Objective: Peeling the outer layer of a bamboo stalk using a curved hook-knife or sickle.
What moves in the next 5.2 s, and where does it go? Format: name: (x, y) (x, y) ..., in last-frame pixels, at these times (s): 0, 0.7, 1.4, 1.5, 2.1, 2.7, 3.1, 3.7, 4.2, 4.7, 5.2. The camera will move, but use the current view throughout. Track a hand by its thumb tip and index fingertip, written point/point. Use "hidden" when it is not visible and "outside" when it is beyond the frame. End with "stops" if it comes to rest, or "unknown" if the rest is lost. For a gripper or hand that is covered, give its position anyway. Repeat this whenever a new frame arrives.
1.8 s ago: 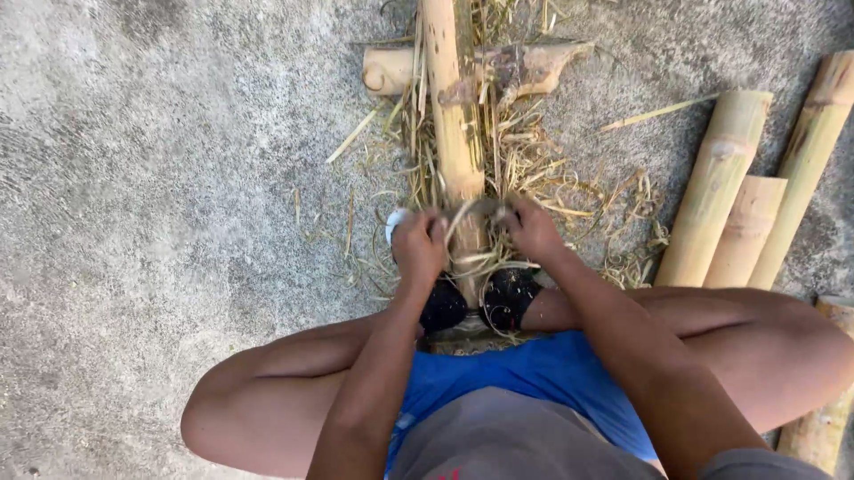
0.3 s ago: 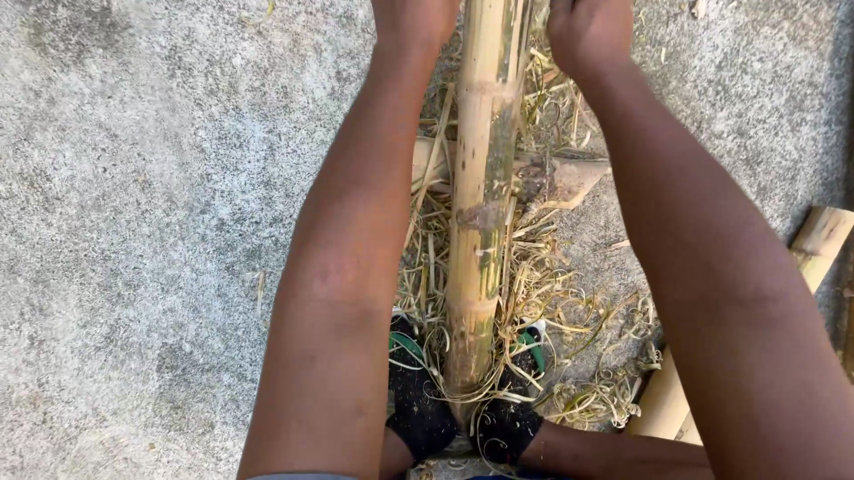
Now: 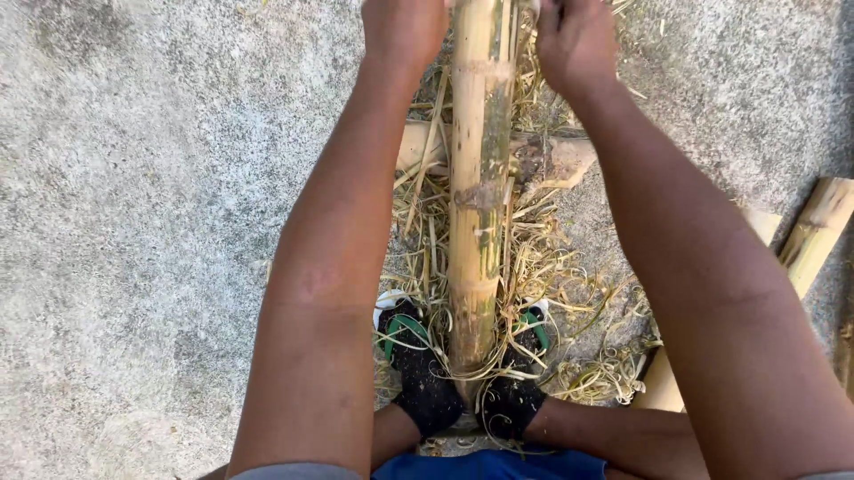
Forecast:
curved sickle knife: hidden (500, 256) (499, 218) (500, 180) (498, 113) (496, 41) (487, 224) (493, 296) (492, 261) (492, 225) (492, 346)
left hand: (439, 2)/outside (442, 263)/(447, 253) (459, 225)/(457, 220) (457, 177)/(454, 178) (436, 18)/(426, 25) (430, 30)/(429, 40) (436, 220)/(439, 219) (453, 302)/(453, 297) (435, 107)/(428, 107) (445, 226)/(441, 230) (449, 358)/(446, 355)
right hand: outside/(540, 4) (519, 269)/(531, 263) (527, 224)/(530, 215) (528, 183)/(530, 185) (523, 31)/(531, 54) (518, 49)/(521, 54) (510, 227)/(517, 227) (516, 305)/(516, 300) (512, 129)/(516, 127) (516, 235)/(517, 234) (510, 351)/(513, 336)

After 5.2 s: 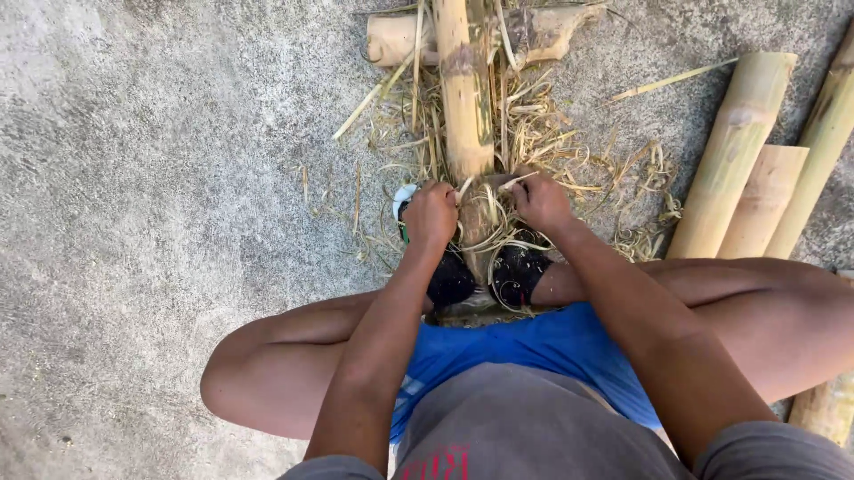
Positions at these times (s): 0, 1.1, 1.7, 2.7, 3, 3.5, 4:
curved sickle knife: (494, 180) (548, 67) outside outside outside outside outside
long partly peeled bamboo stalk: (466, 100) (459, 41) outside (474, 5) stops
left hand: (453, 193)/(451, 192) (495, 97)/(431, 73) (493, 65)/(428, 39) outside outside outside outside
right hand: (512, 183)/(514, 171) (568, 112)/(559, 127) outside/(528, 4) outside outside outside outside

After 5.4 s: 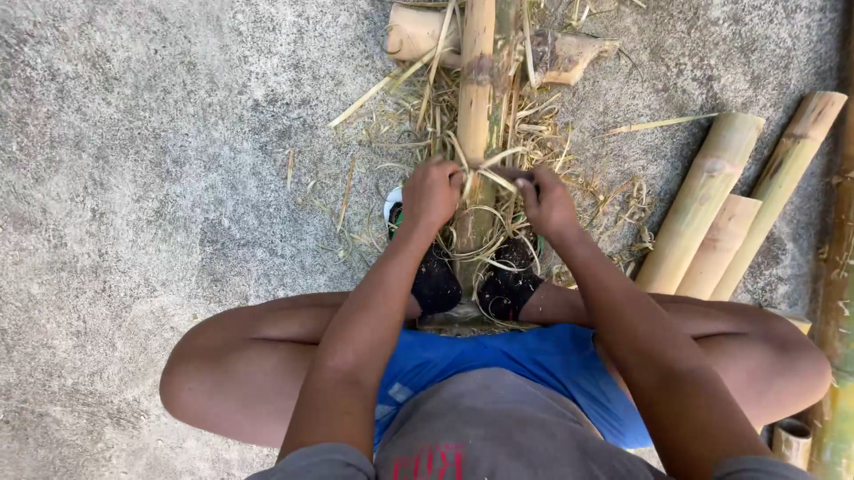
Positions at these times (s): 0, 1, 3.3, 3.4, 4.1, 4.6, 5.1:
curved sickle knife: (502, 172) hidden hidden hidden (481, 88) (474, 151) (472, 167)
left hand: (458, 177)/(455, 175) outside unknown
right hand: (518, 183)/(520, 183) outside outside unknown

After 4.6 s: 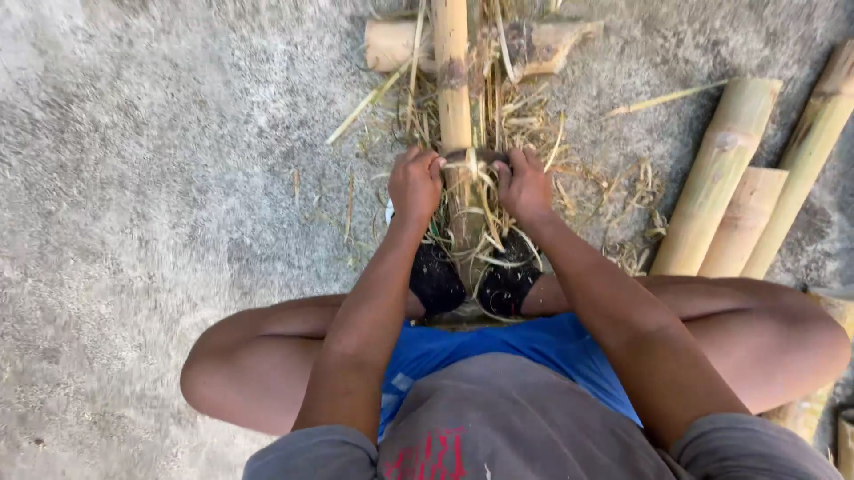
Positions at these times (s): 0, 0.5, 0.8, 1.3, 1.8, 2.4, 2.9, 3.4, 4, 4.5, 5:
curved sickle knife: (483, 156) (481, 173) (472, 126) (490, 208) (578, 116) (569, 129) (573, 116) (568, 73) outside outside outside
long partly peeled bamboo stalk: (460, 104) (460, 104) (460, 104) (460, 104) (476, 104) (479, 114) (468, 57) (465, 40) (469, 79) stops
small bunch of curly bamboo shavings: hidden hidden hidden hidden hidden (474, 212) (244, 123) stops
left hand: (442, 159)/(437, 158) (437, 175)/(439, 175) (433, 140)/(430, 147) (449, 218)/(445, 217) (494, 193)/(473, 176) (461, 222)/(458, 219) (520, 135)/(443, 103) (495, 109)/(445, 83) outside unknown
right hand: (501, 160)/(508, 162) (508, 181)/(508, 173) (503, 142)/(509, 144) (509, 210)/(517, 206) (592, 159)/(583, 174) (583, 169)/(575, 181) (586, 162)/(574, 175) (578, 116)/(566, 134) outside outside outside

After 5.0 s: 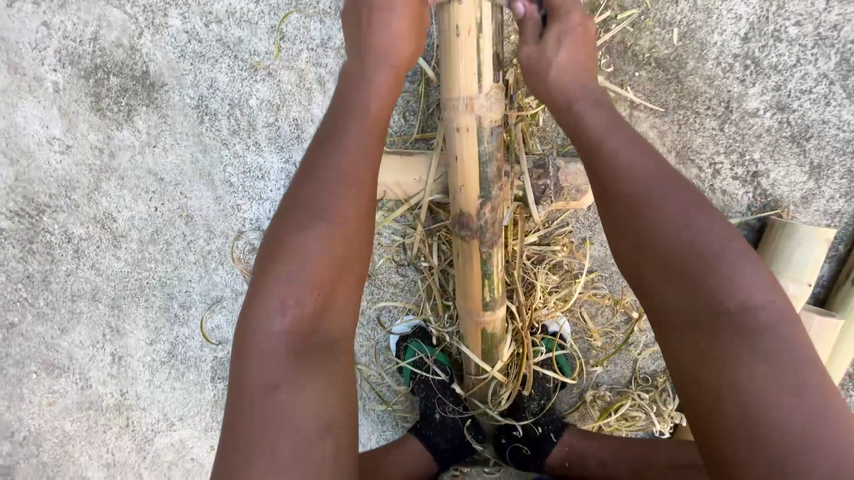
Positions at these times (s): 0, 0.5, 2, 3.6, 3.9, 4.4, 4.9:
curved sickle knife: (499, 3) (495, 127) (501, 378) (490, 393) (497, 407) (493, 249) (489, 197)
left hand: (425, 2)/(417, 9) (432, 120)/(429, 113) (458, 379)/(458, 377) (442, 388)/(446, 383) (451, 409)/(450, 406) (441, 258)/(438, 259) unknown
right hand: outside/(524, 11) (511, 137)/(521, 147) (525, 386)/(527, 378) (516, 405)/(526, 404) (516, 415)/(529, 407) (517, 255)/(521, 255) (531, 112)/(534, 134)

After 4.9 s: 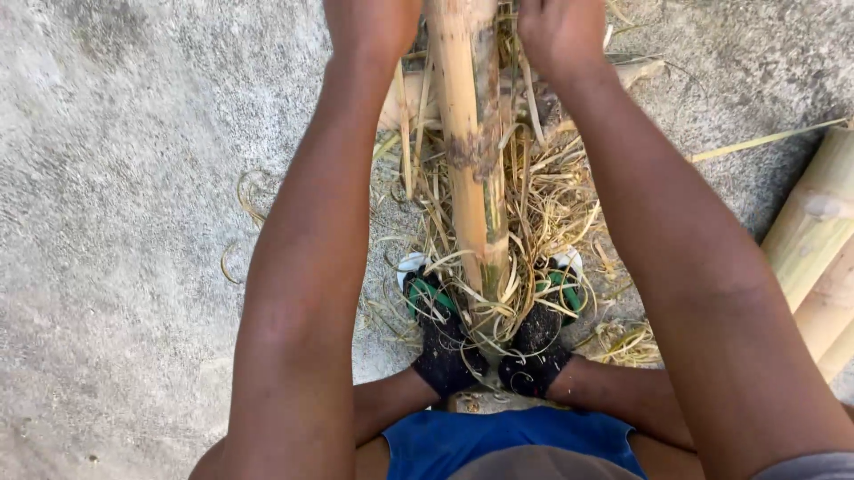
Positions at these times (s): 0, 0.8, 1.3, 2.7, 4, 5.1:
curved sickle knife: (488, 97) outside (491, 58) (492, 305) (635, 270) (614, 126)
long partly peeled bamboo stalk: (474, 153) (474, 153) (474, 153) (474, 153) (484, 100) (512, 62)
right hand: outside/(541, 26) (509, 9)/(516, 13) (517, 68)/(524, 81) (511, 310)/(524, 295) (640, 316)/(618, 323) (629, 188)/(616, 203)

